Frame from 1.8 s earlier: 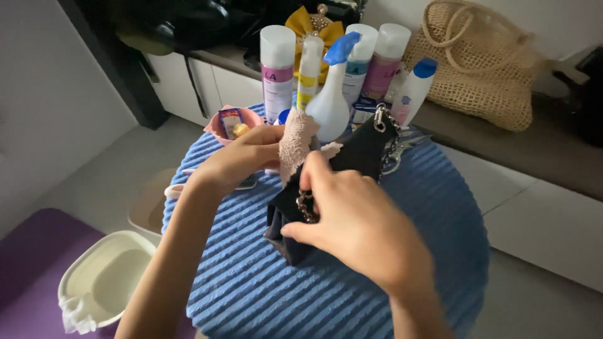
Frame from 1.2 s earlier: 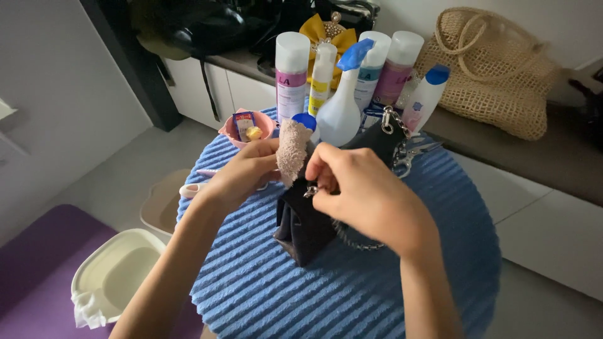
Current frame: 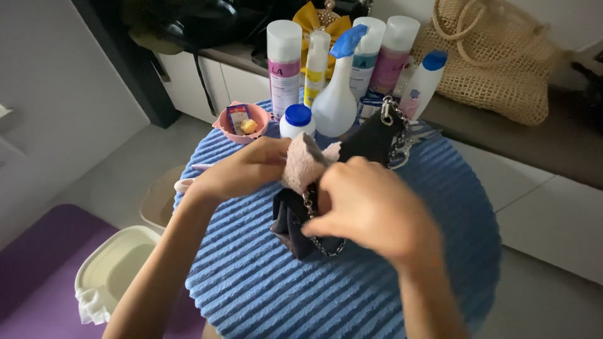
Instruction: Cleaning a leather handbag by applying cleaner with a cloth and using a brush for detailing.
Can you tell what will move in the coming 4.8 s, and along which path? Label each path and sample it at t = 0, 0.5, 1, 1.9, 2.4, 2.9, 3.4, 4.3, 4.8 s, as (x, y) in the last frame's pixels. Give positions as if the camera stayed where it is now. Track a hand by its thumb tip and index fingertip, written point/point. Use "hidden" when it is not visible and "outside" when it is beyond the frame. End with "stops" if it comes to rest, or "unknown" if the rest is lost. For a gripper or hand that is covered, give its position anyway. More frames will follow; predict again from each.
black and brown leather handbag: (344, 174) (319, 198) (326, 201) (346, 187) (347, 181) (359, 200) (397, 244) (406, 240) (402, 238)
pink and grey cloth: (304, 163) (282, 164) (301, 180) (323, 203) (318, 206) (231, 173) (241, 139) (162, 147) (202, 160)
left hand: (297, 171)/(320, 167) (285, 177)/(306, 169) (288, 188)/(311, 177) (314, 185)/(294, 203) (322, 200)/(318, 200) (226, 165)/(234, 161) (216, 111)/(256, 122) (189, 146)/(167, 159) (206, 135)/(213, 135)
right hand: (308, 232)/(331, 225) (316, 183)/(331, 180) (310, 168)/(319, 165) (336, 192)/(344, 189) (357, 222)/(371, 220) (381, 279)/(385, 272) (418, 277)/(453, 275) (443, 218)/(421, 186) (421, 203)/(417, 190)

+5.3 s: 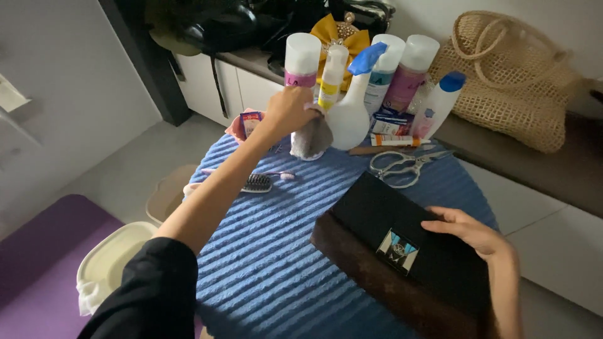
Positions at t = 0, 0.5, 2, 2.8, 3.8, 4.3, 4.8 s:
pink and white spray can: (301, 82) (301, 82) (471, 198) (503, 243) (500, 266) (503, 264) (575, 293)
translucent plastic cap: (303, 53) (303, 53) (507, 85) (368, 91) (323, 186) stops
left hand: (319, 110)/(313, 102) (231, 168)/(228, 167) (531, 161)/(441, 20) (402, 104)/(383, 62) (331, 201)/(335, 173) (442, 285)/(462, 232) (405, 201)/(420, 180)
right hand: (425, 223)/(427, 208) (425, 224)/(427, 209) (415, 206)/(505, 134) (451, 260)/(494, 205) (467, 248)/(544, 224) (468, 228)/(558, 214) (496, 277)/(523, 212)

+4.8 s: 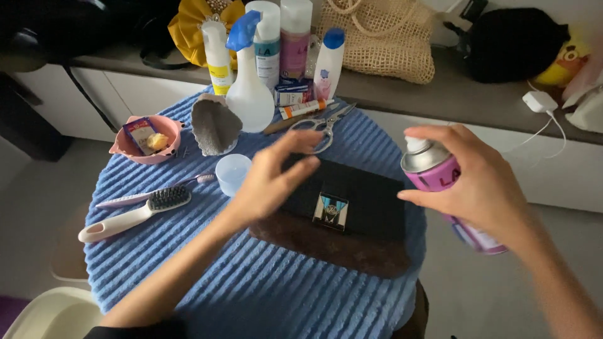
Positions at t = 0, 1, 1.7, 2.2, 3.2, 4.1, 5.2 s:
pink and white spray can: (452, 193) (420, 206) (451, 218) (455, 221) (383, 189) (411, 197) (301, 171)
translucent plastic cap: (233, 173) (233, 173) (233, 173) (233, 173) (233, 173) (233, 173) (217, 80)
left hand: (315, 162)/(323, 138) (276, 137)/(283, 123) (345, 210)/(359, 172) (344, 209)/(357, 176) (306, 175)/(323, 147) (303, 162)/(318, 143) (244, 128)/outside
right hand: (405, 201)/(409, 139) (385, 222)/(347, 191) (400, 232)/(364, 209) (407, 231)/(366, 212) (332, 202)/(308, 196) (386, 214)/(369, 171) (264, 181)/(309, 53)

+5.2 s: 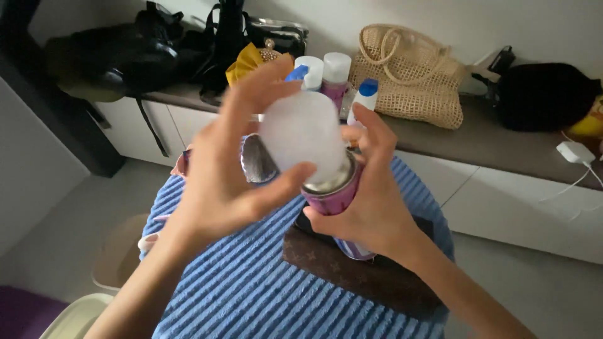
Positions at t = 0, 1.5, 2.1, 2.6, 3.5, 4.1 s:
pink and white spray can: (341, 202) (235, 118) stops
translucent plastic cap: (301, 135) (227, 75) (220, 80) stops
left hand: (309, 166)/(283, 67) (160, 153)/(163, 119) (246, 146)/(256, 142) (330, 136)/(316, 99) (346, 126)/(400, 116) (360, 125)/(369, 88)
right hand: (309, 208)/(357, 111) (209, 99)/(249, 53) (266, 107)/(255, 100) (308, 173)/(310, 180) (340, 152)/(327, 144) (304, 215)/(317, 174)

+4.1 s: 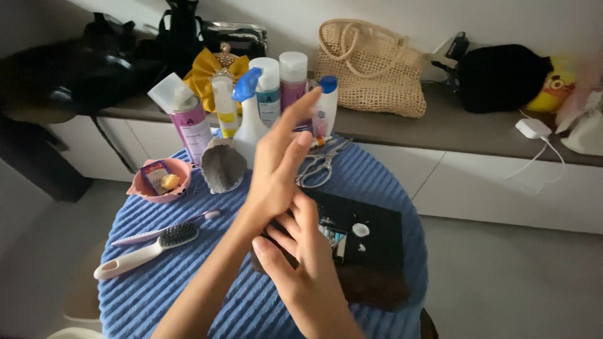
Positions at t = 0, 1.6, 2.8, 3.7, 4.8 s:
black and brown leather handbag: (341, 250) (341, 250) (333, 247) (327, 250) (328, 245)
lilac toothbrush: (165, 231) (165, 231) (331, 242) (352, 241) (356, 231)
left hand: (309, 134)/(318, 93) (248, 158)/(250, 152) (298, 256)/(313, 238) (338, 279)/(346, 248) (339, 264)/(350, 240)

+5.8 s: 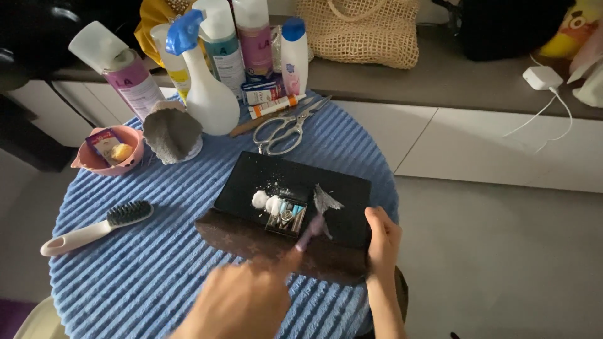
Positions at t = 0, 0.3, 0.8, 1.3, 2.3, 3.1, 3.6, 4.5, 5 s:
black and brown leather handbag: (288, 217) (291, 217) (281, 212) (277, 184) (272, 198) (307, 187) (306, 177) (305, 177) (308, 172)
lilac toothbrush: (301, 245) (306, 254) (303, 235) (290, 207) (317, 224) (309, 185) (323, 225) (302, 193) (309, 230)
left hand: (279, 285)/(298, 246) (287, 289)/(305, 253) (286, 288)/(300, 244) (278, 260)/(287, 220) (297, 279)/(301, 232) (305, 245)/(307, 205) (308, 274)/(309, 235) (285, 247)/(294, 203) (282, 260)/(296, 223)
right hand: (367, 210)/(381, 234) (368, 206)/(387, 231) (354, 175)/(321, 175) (356, 169)/(338, 159) (378, 177)/(327, 171) (408, 194)/(363, 172) (390, 170)/(346, 158) (393, 178)/(346, 156) (397, 166)/(352, 147)

